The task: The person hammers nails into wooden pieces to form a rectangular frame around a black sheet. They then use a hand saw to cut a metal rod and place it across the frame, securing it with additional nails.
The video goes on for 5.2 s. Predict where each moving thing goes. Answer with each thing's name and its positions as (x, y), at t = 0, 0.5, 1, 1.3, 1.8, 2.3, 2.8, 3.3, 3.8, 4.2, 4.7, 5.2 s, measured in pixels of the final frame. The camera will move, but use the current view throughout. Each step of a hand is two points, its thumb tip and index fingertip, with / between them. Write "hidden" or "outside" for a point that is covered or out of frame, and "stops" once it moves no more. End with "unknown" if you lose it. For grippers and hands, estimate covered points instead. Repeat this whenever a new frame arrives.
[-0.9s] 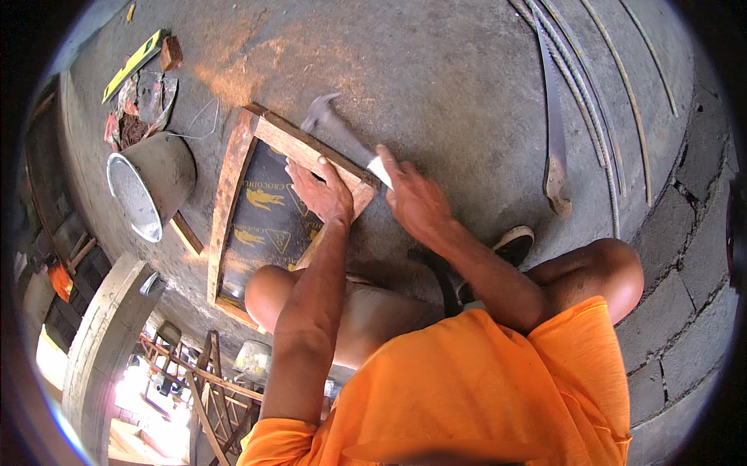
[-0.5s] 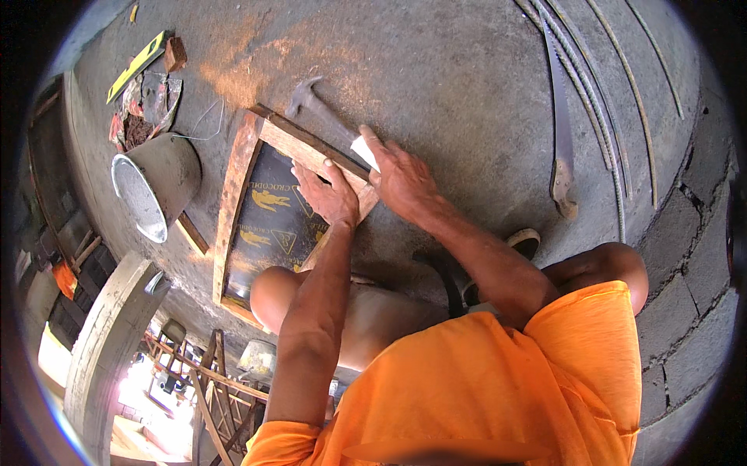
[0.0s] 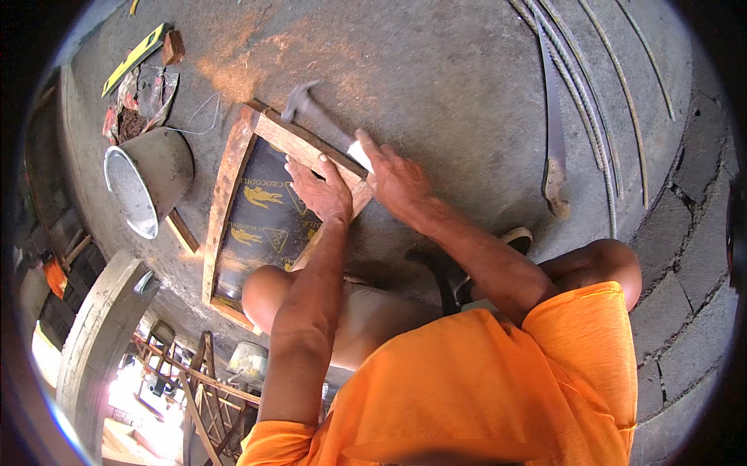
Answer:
claw hammer with pale handle: (350, 143) (341, 131) (391, 169) (385, 174) (315, 175) (321, 175) (405, 230) (402, 222) (436, 196) (413, 209) (409, 213) (430, 137)
left hand: (322, 157)/(292, 155) (320, 155)/(292, 152) (320, 153)/(290, 153) (326, 148)/(292, 150) (346, 132)/(305, 131) (348, 126)/(307, 126) (297, 87)/(268, 82) (298, 96)/(278, 81) (289, 105)/(249, 107) (289, 111)/(250, 113) (296, 108)/(256, 110) (301, 96)/(271, 92)
right hand: (374, 170)/(365, 131) (366, 163)/(356, 120) (409, 199)/(404, 157) (398, 190)/(410, 169) (339, 177)/(359, 156) (331, 160)/(364, 146) (412, 218)/(428, 204) (406, 220)/(431, 212) (417, 189)/(416, 200) (402, 214)/(413, 227) (410, 217)/(417, 230) (447, 150)/(460, 132)

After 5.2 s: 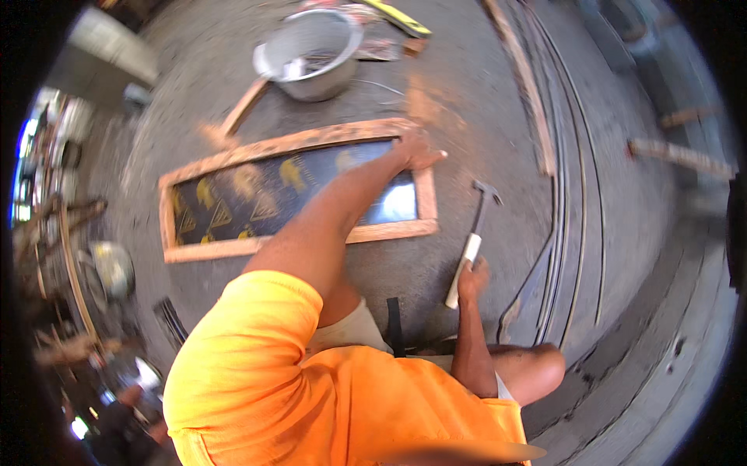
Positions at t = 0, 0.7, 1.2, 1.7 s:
wooden frame with black sheet: (292, 192) (294, 193) (291, 222) (254, 154)
left hand: (441, 155)/(417, 134) (296, 144)/(295, 130) (258, 214)/(254, 172) (190, 176)/(187, 145)
right hand: (466, 256)/(477, 254) (422, 234)/(447, 219) (432, 211)/(451, 196) (380, 145)/(401, 127)

